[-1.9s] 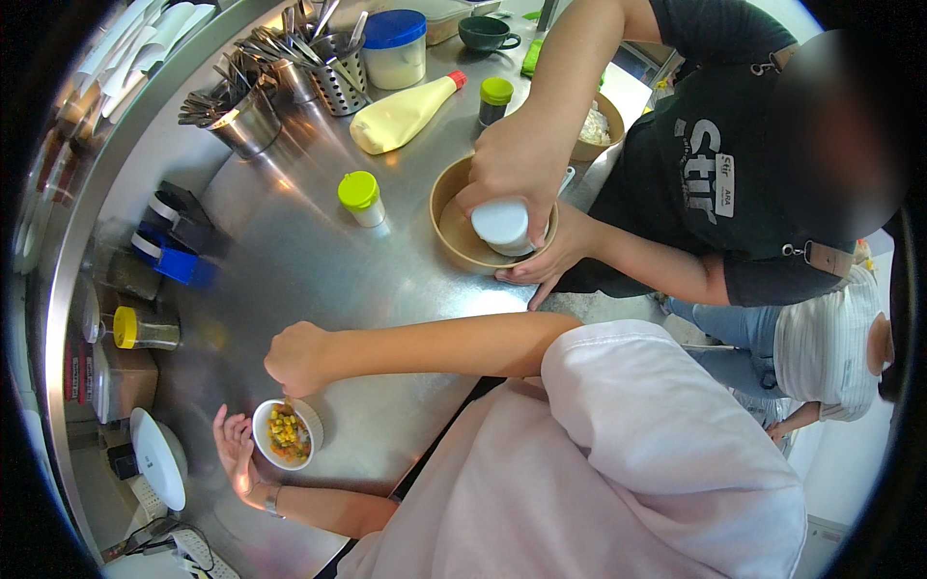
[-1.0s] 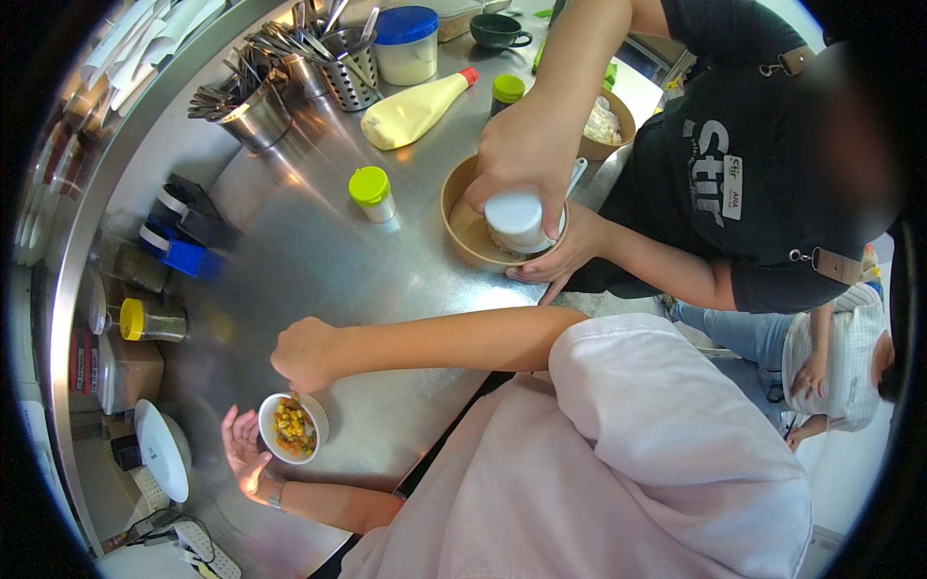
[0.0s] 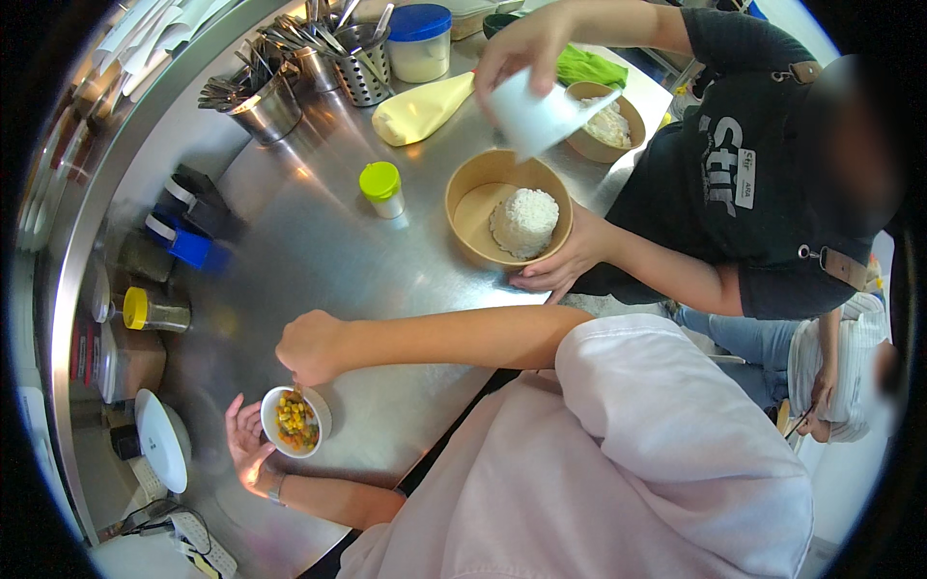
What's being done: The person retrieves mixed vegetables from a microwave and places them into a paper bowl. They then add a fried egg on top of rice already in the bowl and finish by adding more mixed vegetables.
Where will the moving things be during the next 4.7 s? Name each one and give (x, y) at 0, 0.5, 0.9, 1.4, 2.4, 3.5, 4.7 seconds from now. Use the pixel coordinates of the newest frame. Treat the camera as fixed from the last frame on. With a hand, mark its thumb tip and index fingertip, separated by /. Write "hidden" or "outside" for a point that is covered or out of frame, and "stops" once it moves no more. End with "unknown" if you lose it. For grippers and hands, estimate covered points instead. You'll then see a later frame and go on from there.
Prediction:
small white bowl of mixed vegetables: (295, 420) (295, 417) (330, 370) (381, 343) (413, 324) stops
gold spoon: (297, 391) (299, 389) (347, 351) (399, 329) (497, 293) (522, 277) (527, 286)
left hand: (277, 451)/(238, 393) (284, 450)/(241, 385) (309, 406)/(278, 338) (357, 376)/(335, 315) (362, 348)/(341, 305) (320, 329)/(318, 299) (327, 338)/(328, 304)
right hand: (304, 380)/(306, 366) (306, 377)/(310, 365) (361, 347)/(364, 332) (416, 319)/(426, 315) (551, 282)/(558, 288) (555, 288)/(562, 285) (577, 319)/(556, 284)

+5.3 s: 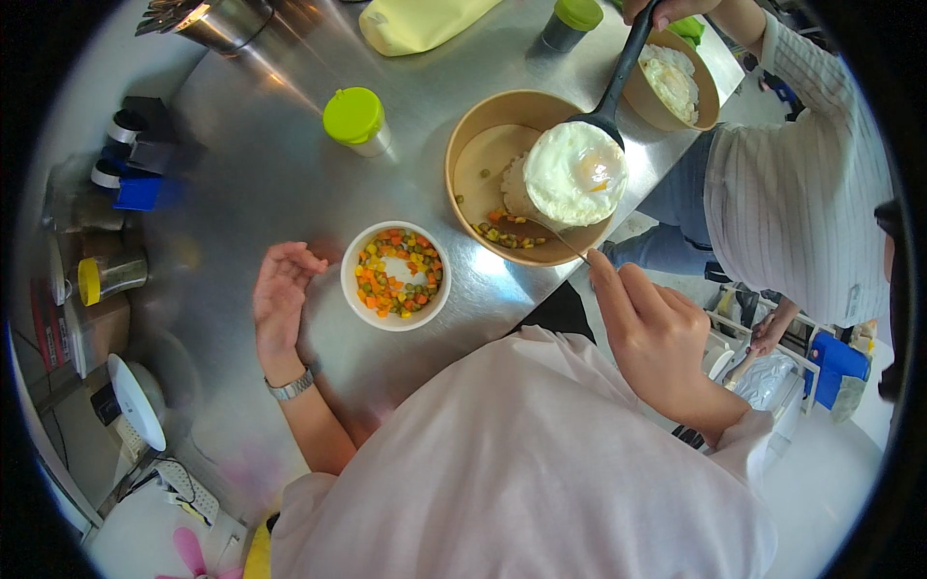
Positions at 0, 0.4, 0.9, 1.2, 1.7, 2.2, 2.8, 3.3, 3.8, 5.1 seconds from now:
gold spoon: (555, 234) (538, 238) (538, 238) (543, 244) (551, 250) (573, 254) (543, 268) (433, 290) (421, 293) (434, 287)
left hand: (298, 297)/(300, 244) (313, 306)/(308, 246) (315, 309)/(314, 248) (316, 309)/(313, 249) (319, 309)/(316, 250) (324, 311)/(323, 251) (329, 316)/(325, 257) (325, 309)/(321, 255) stops
right hand: (617, 304)/(602, 254) (604, 312)/(593, 252) (607, 323)/(594, 256) (610, 324)/(600, 266) (622, 314)/(609, 278) (638, 316)/(629, 287) (622, 317)/(612, 301) (483, 309)/(478, 276) (463, 320)/(458, 279) (565, 316)/(558, 322)

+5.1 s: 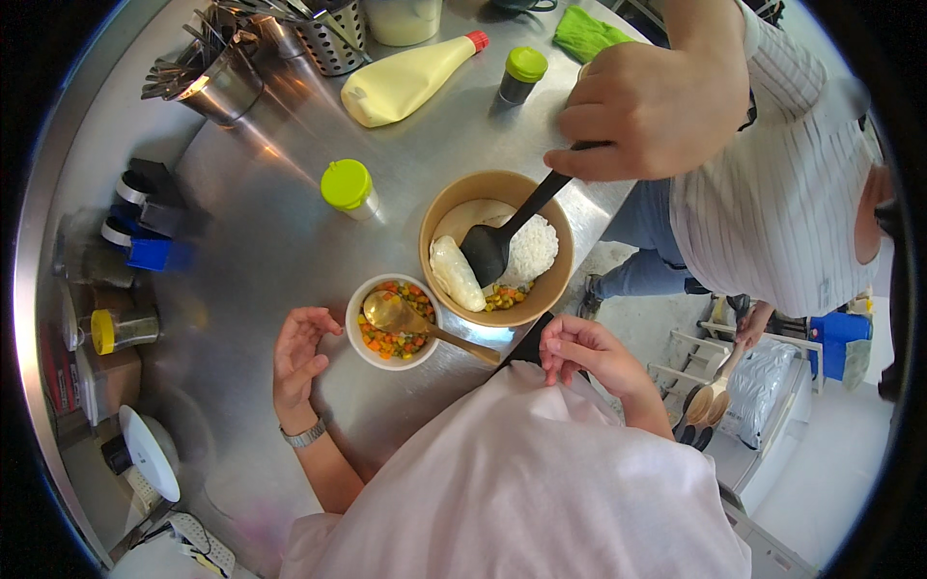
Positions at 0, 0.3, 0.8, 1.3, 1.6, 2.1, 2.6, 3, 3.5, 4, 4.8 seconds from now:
left hand: (329, 361)/(323, 310) (329, 363)/(324, 310) (324, 304)/(328, 288) (419, 220)/(408, 242) (415, 220)/(408, 246) (418, 218)/(411, 250) stops
right hand: (549, 342)/(545, 349) (544, 342)/(541, 350) (564, 269)/(557, 267) (551, 270)/(554, 285) (550, 272)/(553, 283) (551, 274)/(555, 284) (550, 275)/(556, 287) (547, 280)/(555, 290) (546, 282)/(555, 293) (554, 278)/(561, 288) (554, 278)/(561, 288)

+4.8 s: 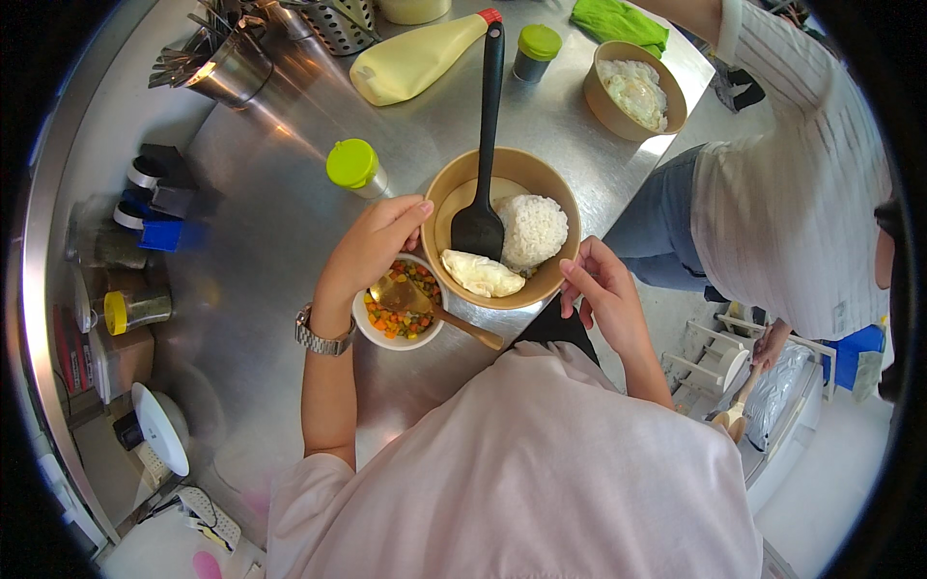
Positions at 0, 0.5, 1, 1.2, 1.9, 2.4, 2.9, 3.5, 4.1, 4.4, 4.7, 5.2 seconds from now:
right hand: (563, 261)/(571, 272) (564, 262)/(570, 274) (563, 263)/(572, 273) (563, 265)/(571, 275) (573, 277)/(565, 274) (570, 273)/(565, 269) (571, 265)/(571, 265) (561, 263)/(570, 274) (561, 265)/(570, 277) (567, 273)/(565, 250) (573, 284)/(566, 260) (562, 266)/(569, 277)

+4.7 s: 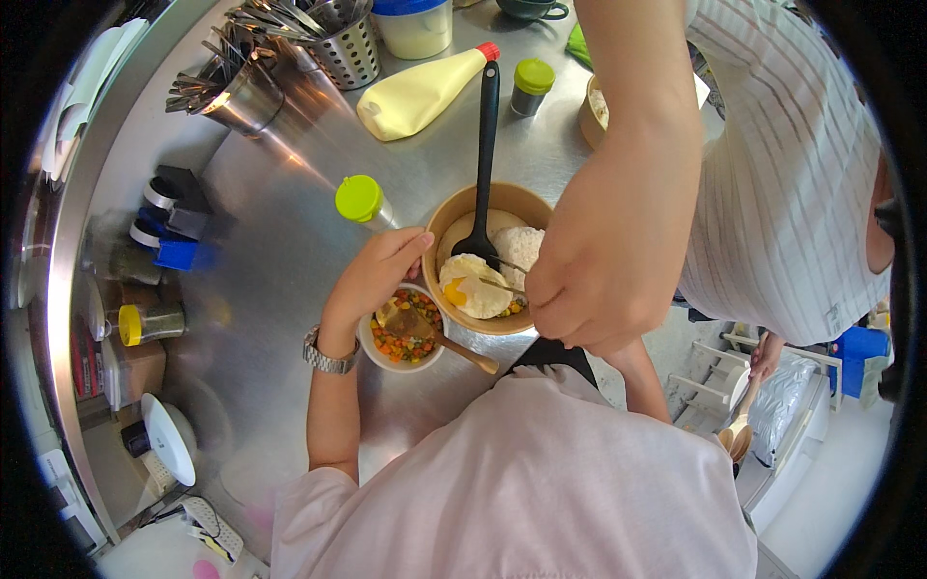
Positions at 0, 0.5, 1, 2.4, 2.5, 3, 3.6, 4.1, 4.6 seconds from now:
right hand: (568, 309)/(563, 287) (556, 293)/(564, 304) (554, 293)/(561, 303) (554, 293)/(560, 304) (554, 293)/(561, 304) (554, 292)/(562, 304) (555, 293)/(561, 304) (584, 268)/(560, 301) (601, 263)/(560, 303)

